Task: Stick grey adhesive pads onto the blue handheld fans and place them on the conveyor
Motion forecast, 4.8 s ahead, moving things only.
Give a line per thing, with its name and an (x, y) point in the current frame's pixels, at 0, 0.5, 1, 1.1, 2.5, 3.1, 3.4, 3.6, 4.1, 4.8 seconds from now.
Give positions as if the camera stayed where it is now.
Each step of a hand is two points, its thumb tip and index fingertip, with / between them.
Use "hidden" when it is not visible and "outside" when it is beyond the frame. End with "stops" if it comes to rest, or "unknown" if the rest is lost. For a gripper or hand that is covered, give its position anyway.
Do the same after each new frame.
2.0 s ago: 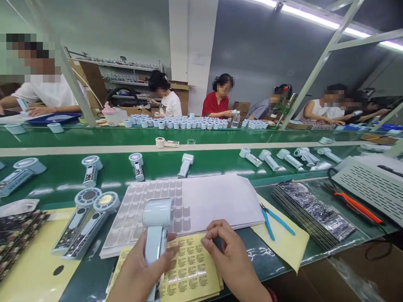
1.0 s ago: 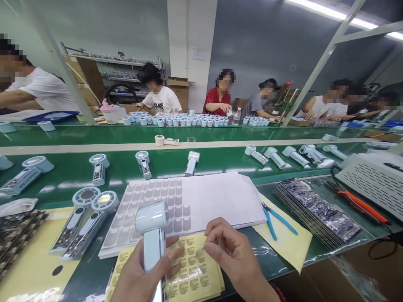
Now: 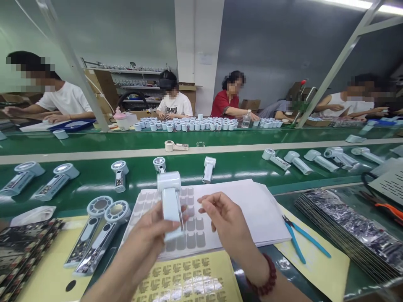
light blue handheld fan: (171, 202) (184, 160) (211, 166) stops
light blue handheld fan: (160, 165) (160, 165) (167, 162) (167, 153) (132, 291) (175, 269) (176, 272) (172, 274) (168, 263) (166, 190)
left hand: (184, 214)/(180, 196) (187, 164)/(183, 163) (174, 164)/(172, 167) (174, 160)/(174, 165) (161, 229)/(161, 237) (195, 268)/(187, 258) (195, 270)/(186, 260) (196, 267)/(185, 256) (166, 229)/(169, 223) (184, 200)/(181, 189)
right hand: (202, 201)/(199, 207) (207, 227)/(194, 208) (207, 229)/(199, 208) (205, 227)/(201, 207) (163, 289)/(178, 246) (221, 268)/(223, 279) (224, 281)/(223, 291) (225, 279)/(228, 288) (180, 282)/(184, 286) (204, 225)/(201, 214)

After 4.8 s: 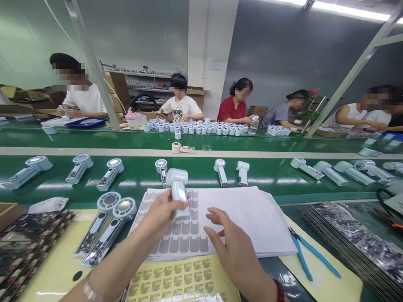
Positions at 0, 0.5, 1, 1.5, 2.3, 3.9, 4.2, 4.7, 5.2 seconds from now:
light blue handheld fan: (178, 191) (186, 169) (216, 169) stops
light blue handheld fan: (162, 170) (162, 170) (170, 162) (181, 232) (168, 280) (184, 257) (179, 232) (173, 164) (187, 167)
light blue handheld fan: (111, 174) (111, 174) (111, 174) (111, 174) (111, 174) (111, 174) (111, 174) (111, 174) (154, 170)
grey adhesive pad: hidden hidden hidden (202, 262) (175, 288) hidden hidden hidden hidden
left hand: (190, 202)/(187, 191) (185, 169)/(181, 167) (176, 164)/(175, 169) (182, 212)/(188, 210) (178, 230)/(176, 240) (174, 226)/(175, 217) (191, 238)/(187, 214) (180, 170)/(177, 169) (159, 171)/(156, 170)

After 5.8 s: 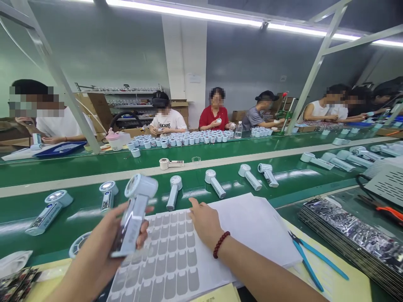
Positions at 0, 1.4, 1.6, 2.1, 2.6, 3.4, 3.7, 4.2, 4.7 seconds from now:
light blue handheld fan: (134, 214) outside hidden outside outside outside outside (153, 189) (187, 209)
light blue handheld fan: (108, 195) (108, 195) (108, 195) (108, 195) (108, 195) (108, 195) (108, 195) (108, 195) (148, 187)
left hand: (137, 204)/(148, 209) (156, 266)/(156, 272) (156, 273)/(155, 275) outside outside (158, 279)/(158, 267) outside/(175, 262) (172, 186)/(168, 185) (158, 189)/(154, 189)
right hand: (188, 213)/(188, 203) outside/(170, 279) outside/(169, 271) outside outside outside (177, 294)/outside (198, 232)/(188, 213) (197, 231)/(190, 212)

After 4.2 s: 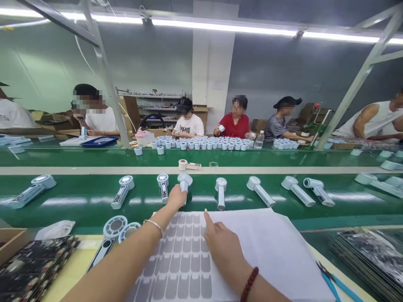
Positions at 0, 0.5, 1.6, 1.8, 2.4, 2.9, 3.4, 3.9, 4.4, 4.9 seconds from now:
light blue handheld fan: (184, 185) (214, 198) stops
light blue handheld fan: (164, 187) (169, 185) outside outside outside outside outside outside (172, 259) (184, 190)
left hand: (189, 186)/(186, 185) (176, 186)/(172, 186) (170, 261)/(172, 262) (168, 264)/(169, 268) (165, 281)/(168, 281) outside outside (174, 278)/(182, 273) (187, 250)/(183, 234) (187, 187)/(183, 185)
right hand: (212, 237)/(203, 215) (211, 235)/(205, 214) outside/(188, 261) outside/(183, 268) outside/(190, 272) outside outside outside (212, 245)/(208, 239) (216, 246)/(204, 231)

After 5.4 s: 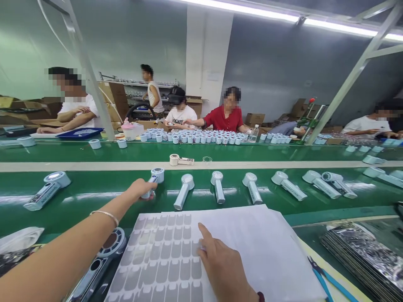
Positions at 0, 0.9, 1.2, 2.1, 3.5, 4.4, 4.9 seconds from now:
light blue handheld fan: (154, 181) hidden hidden outside outside (172, 189) (172, 189)
light blue handheld fan: (48, 190) (48, 190) (48, 190) (48, 190) (48, 190) (87, 181) (91, 168)
left hand: (160, 184)/(157, 187) (160, 278)/(161, 281) (158, 284)/(157, 292) outside outside/(177, 284) (133, 175)/(130, 174) (106, 174)/(105, 176)
right hand: (206, 251)/(198, 226) outside/(178, 293) outside outside outside unknown

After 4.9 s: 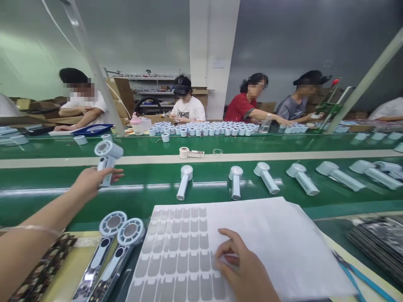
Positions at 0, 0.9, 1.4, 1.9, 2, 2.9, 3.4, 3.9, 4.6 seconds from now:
light blue handheld fan: (108, 160) outside outside outside outside outside outside outside (176, 201)
grey adhesive pad: (219, 284) outside outside outside outside hidden hidden hidden hidden
left hand: (122, 167)/(120, 169) (176, 260)/(180, 253) (177, 265)/(183, 268) (176, 264)/(184, 267) (177, 265)/(184, 267) outside outside (190, 287)/(191, 265) (187, 210)/(183, 200)
right hand: (223, 265)/(217, 236) outside/(223, 271) outside/(218, 296) outside/(216, 300) outside/(215, 299) outside outside outside (233, 275)/(223, 249)

